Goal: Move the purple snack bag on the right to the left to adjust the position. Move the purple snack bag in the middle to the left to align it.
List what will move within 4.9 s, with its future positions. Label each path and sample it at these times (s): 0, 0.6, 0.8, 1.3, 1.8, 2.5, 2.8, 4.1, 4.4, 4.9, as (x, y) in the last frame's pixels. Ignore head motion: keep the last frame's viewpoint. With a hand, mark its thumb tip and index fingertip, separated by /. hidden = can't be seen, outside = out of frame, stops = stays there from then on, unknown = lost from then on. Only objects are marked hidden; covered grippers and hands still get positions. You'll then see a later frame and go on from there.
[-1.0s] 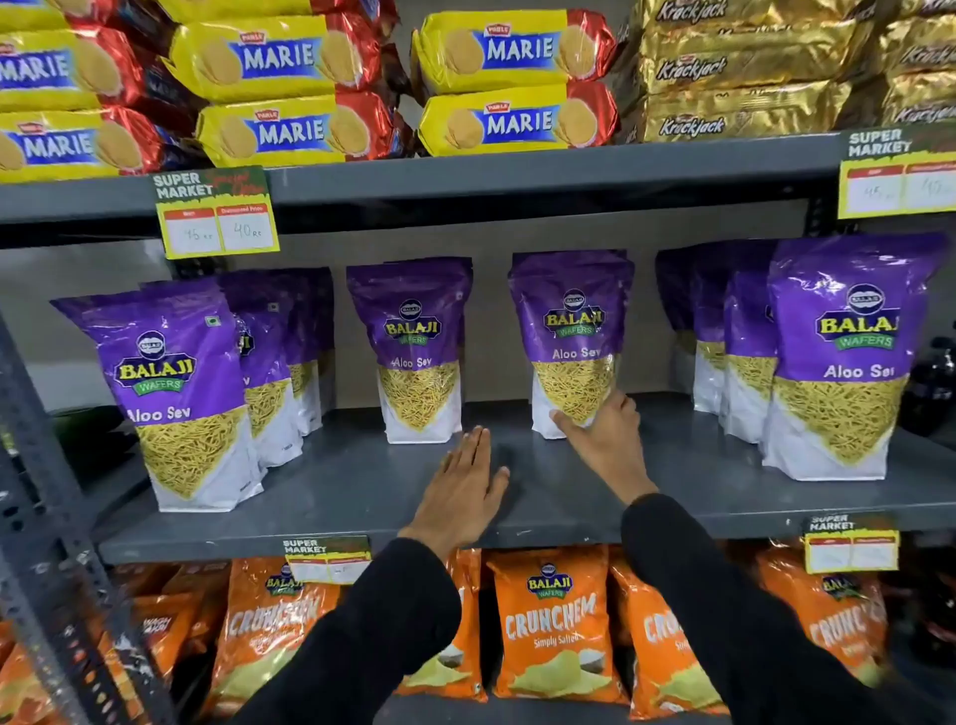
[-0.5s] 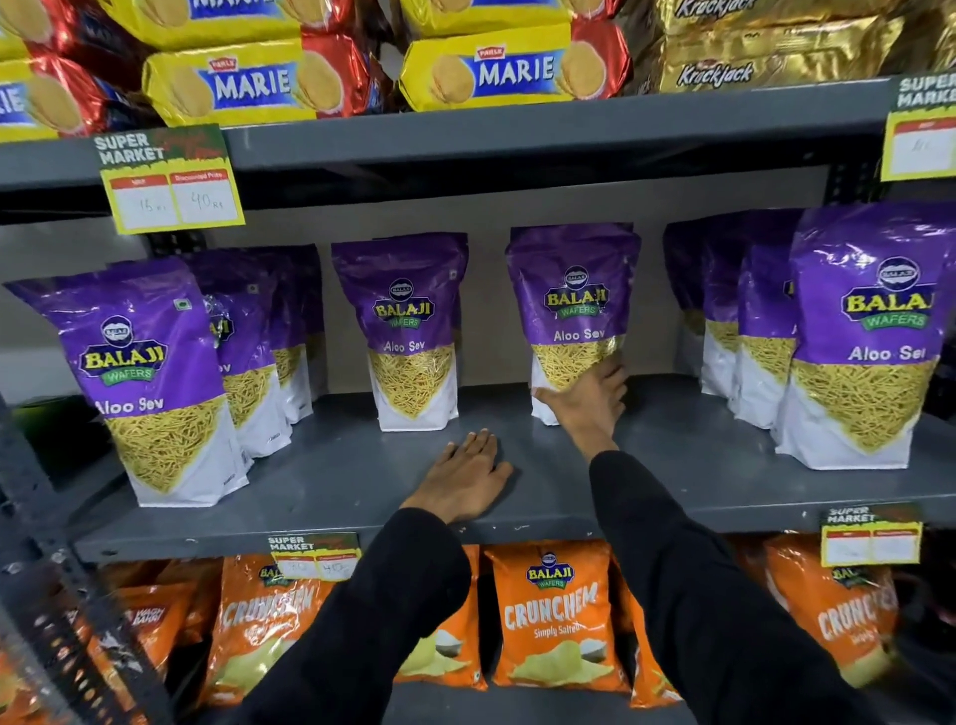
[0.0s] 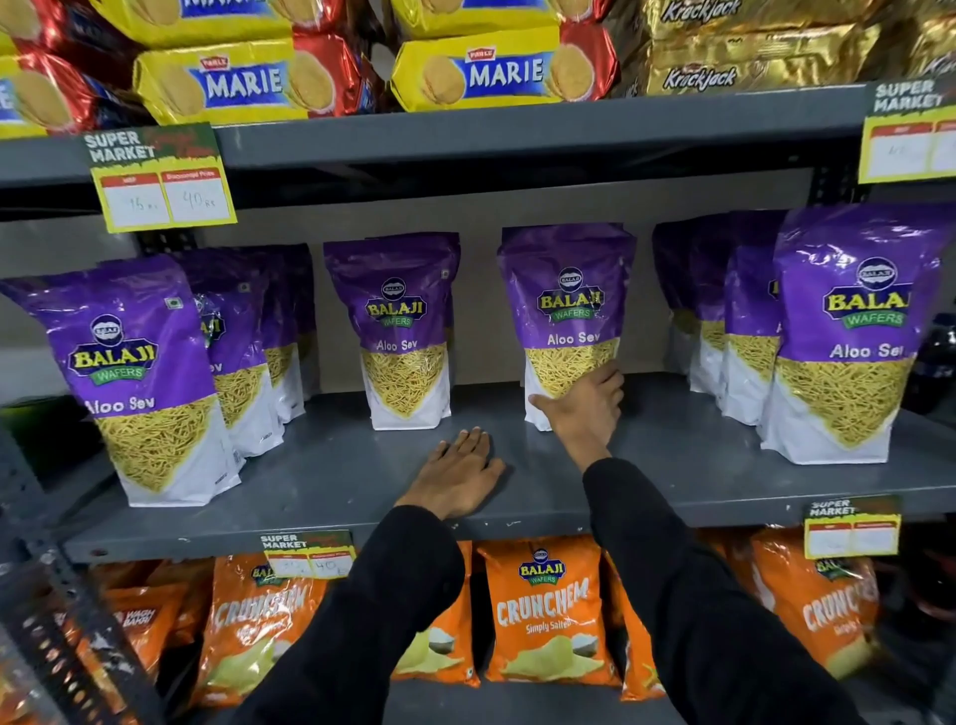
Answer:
purple Aloo Sev snack bag: (568, 333) (592, 348) (600, 352) (598, 352) (591, 351) (577, 352) stops
purple Aloo Sev snack bag: (399, 333) (399, 333) (399, 333) (399, 333) (399, 333) (399, 333) (399, 333) (400, 358) (395, 363) (390, 364)
left hand: (497, 457)/(485, 428) (499, 458)/(484, 431) (499, 458)/(483, 431) (496, 458)/(483, 434) (500, 461)/(485, 434) (400, 472)/(396, 448) (319, 465)/(321, 457) (319, 472)/(322, 443) stops
right hand: (528, 401)/(616, 368) (543, 432)/(651, 393) (548, 437)/(658, 399) (546, 436)/(655, 403) (540, 432)/(647, 400) (450, 439)/(495, 403) (359, 404)/(433, 377) (336, 446)/(433, 407) (328, 454)/(432, 413) (322, 453)/(426, 414)

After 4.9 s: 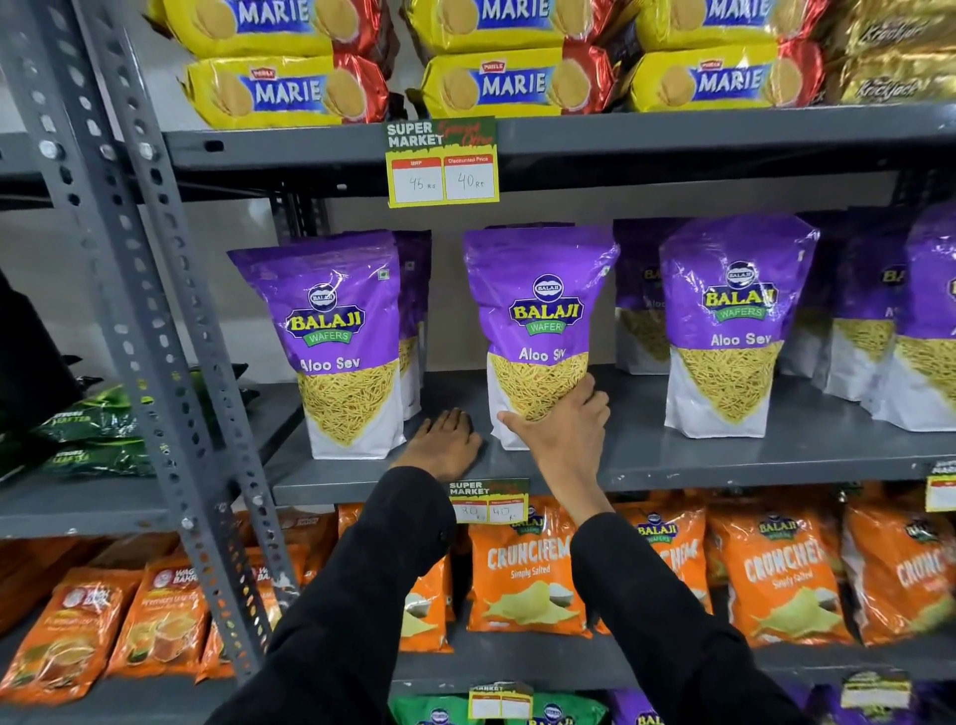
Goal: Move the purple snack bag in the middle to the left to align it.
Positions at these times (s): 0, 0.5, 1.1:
left hand: (474, 433)/(463, 411) (475, 437)/(463, 414) (494, 424)/(484, 421)
right hand: (497, 412)/(583, 381) (496, 412)/(581, 379) (537, 398)/(565, 382)

